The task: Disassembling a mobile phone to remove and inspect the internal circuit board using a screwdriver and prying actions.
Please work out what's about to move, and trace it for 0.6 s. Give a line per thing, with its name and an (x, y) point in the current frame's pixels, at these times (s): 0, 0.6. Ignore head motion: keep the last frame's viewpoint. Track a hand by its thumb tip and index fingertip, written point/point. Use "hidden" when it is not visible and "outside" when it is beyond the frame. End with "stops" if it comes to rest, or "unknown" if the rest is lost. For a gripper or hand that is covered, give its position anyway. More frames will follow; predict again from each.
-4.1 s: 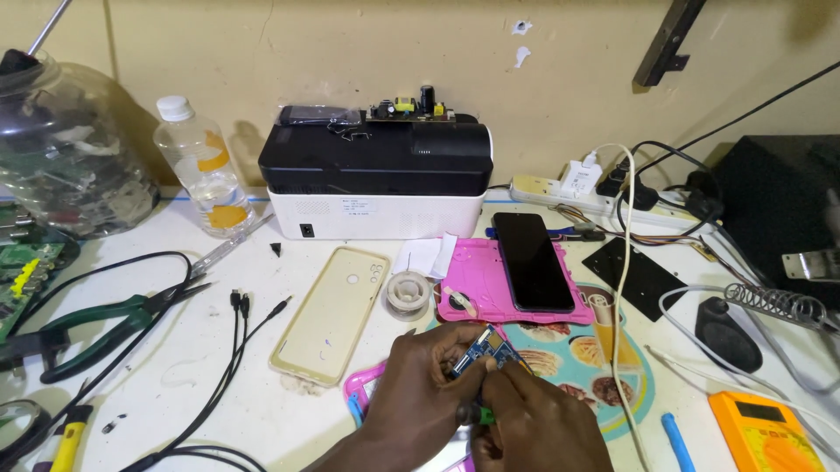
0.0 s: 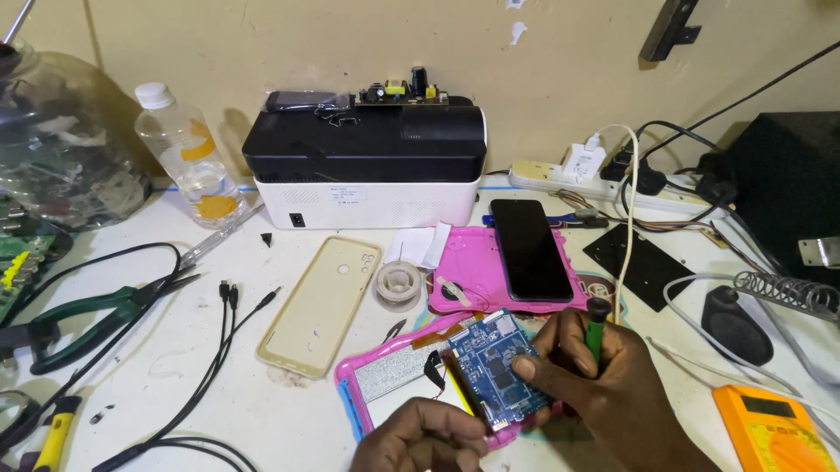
blue circuit board: (499, 370) (526, 362)
green-handled screwdriver: (595, 334) (615, 316)
left hand: (478, 462)/(472, 424) (479, 364)/(481, 320)
right hand: (519, 364)/(586, 372) (549, 349)/(606, 351)

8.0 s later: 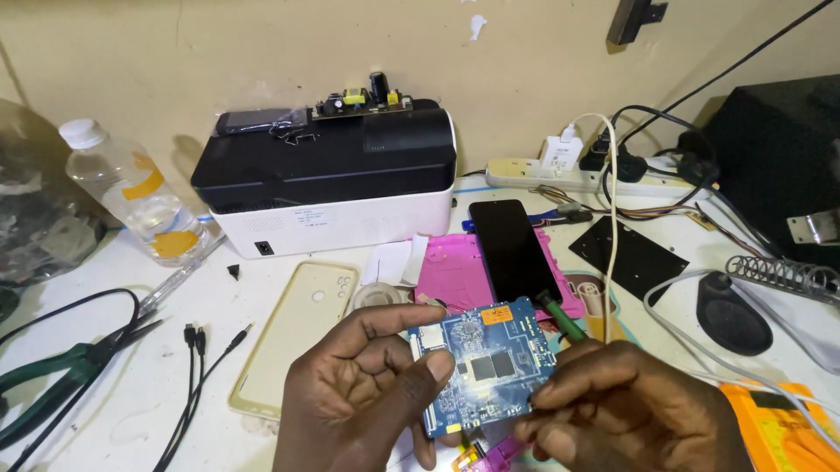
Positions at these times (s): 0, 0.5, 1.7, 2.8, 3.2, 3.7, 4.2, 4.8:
blue circuit board: (483, 366) (501, 367) (504, 398) (502, 382) (506, 389) (502, 381) (504, 383) (503, 374)
green-handled screwdriver: (564, 321) (565, 332) (570, 332) (552, 312) (559, 326) (550, 312) stops
left hand: (450, 360)/(446, 317) (457, 357)/(456, 319) (481, 403)/(482, 385) (471, 398)/(467, 327) (481, 405)/(485, 377) (479, 409)/(486, 364) (478, 408)/(489, 354) (477, 404)/(479, 335)
right hand: (543, 443)/(544, 403) (559, 422)/(566, 409) (573, 396)/(575, 371) (557, 382)/(553, 327) (550, 381)/(576, 353) (594, 372)/(550, 325) (571, 374)/(555, 328) (562, 392)/(551, 315)

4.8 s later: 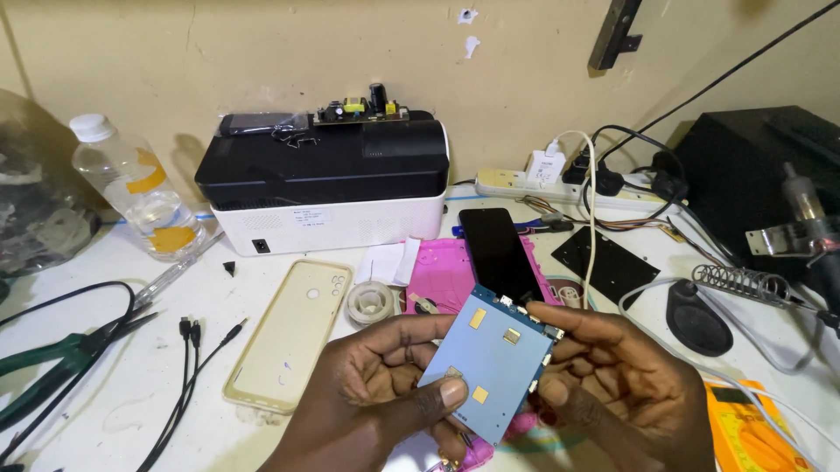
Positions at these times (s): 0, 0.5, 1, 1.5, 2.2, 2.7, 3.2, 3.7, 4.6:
blue circuit board: (490, 364) (494, 364) (486, 358) (484, 356) (479, 352) (491, 360) (529, 433) (549, 451) (546, 361)
green-handled screwdriver: (533, 307) (529, 305) (543, 320) (536, 312) (537, 309) (543, 316) (554, 327) (560, 334) hidden
opened pink tablet body: (446, 450) (446, 450) (446, 450) (446, 450) (446, 450) (446, 450) (446, 450) (446, 450) (428, 438)
left hand: (466, 389)/(468, 329) (471, 392)/(474, 327) (460, 386)/(463, 339) (459, 375)/(461, 339) (475, 385)/(467, 322) (480, 379)/(476, 305) (488, 415)/(508, 367) (494, 441)/(520, 389) outside/(468, 356)
right hand: (543, 380)/(535, 311) (542, 384)/(543, 316) (572, 357)/(549, 312) (560, 360)/(541, 337) (539, 388)/(548, 374) (567, 390)/(577, 373) (564, 388)/(552, 373) (591, 408)/(584, 394) (581, 328)/(561, 313)

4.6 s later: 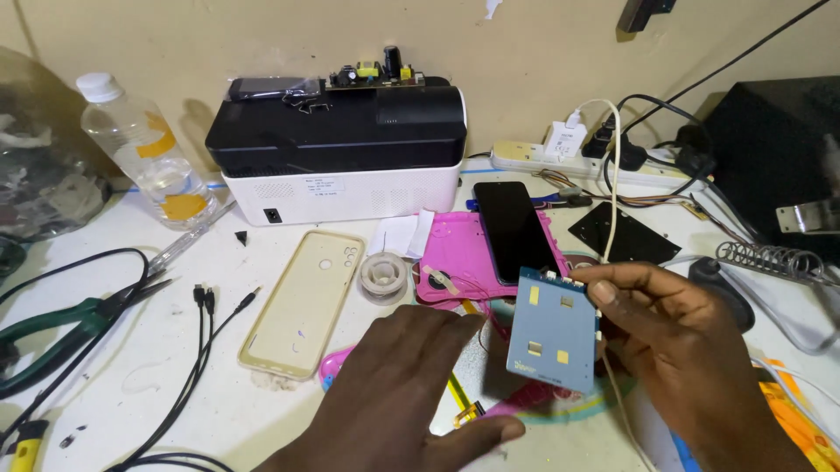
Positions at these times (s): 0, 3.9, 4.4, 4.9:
blue circuit board: (555, 330) (539, 382) stops
opened pink tablet body: (440, 393) (342, 396) stops
soldering iron with red light: hidden hidden (719, 276) (701, 292)

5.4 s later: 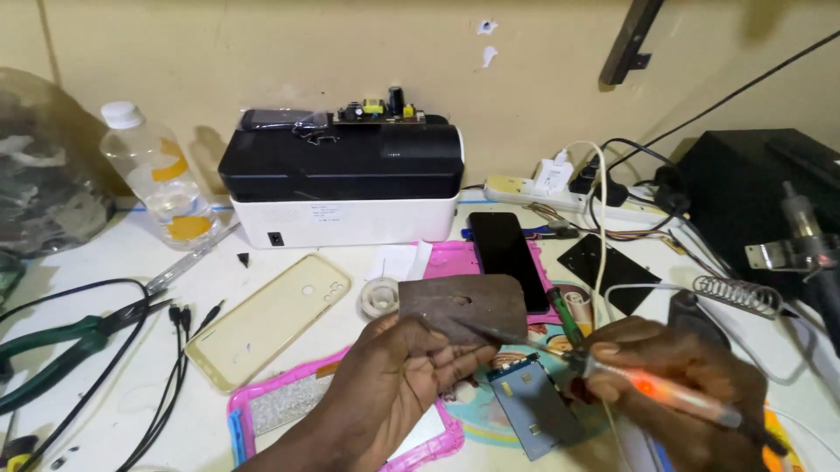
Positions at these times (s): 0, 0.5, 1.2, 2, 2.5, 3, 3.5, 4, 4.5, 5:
soldering iron with red light: (623, 376) (667, 357) (612, 381) (667, 361) (677, 321) (594, 353) (598, 348) (624, 358) (648, 328) (645, 338)
brown and teal sandpaper piece: (462, 309) (445, 302) (444, 300) (453, 317) (279, 252) (271, 305) stops
solder wire spool: (381, 298) (381, 298) (381, 298) (381, 298) (381, 298) (357, 287) (460, 380) (456, 375) (461, 386) (471, 386)
left hand: (441, 334)/(462, 305) (430, 337)/(458, 297) (428, 346)/(451, 304) (417, 354)/(445, 310) (301, 259)/(215, 190) (380, 310)/(374, 270) (514, 384)/(516, 388) (502, 375)/(496, 382) (487, 380)/(475, 382) (484, 371)/(478, 382)
right hand: (612, 375)/(622, 357) (634, 372)/(650, 332) (612, 390)/(617, 346) (652, 390)/(623, 355) (653, 313)/(661, 299) (576, 450)/(548, 349) (551, 414)/(565, 361) (583, 373)/(590, 363) (647, 326)/(623, 314) (640, 334)/(606, 323)

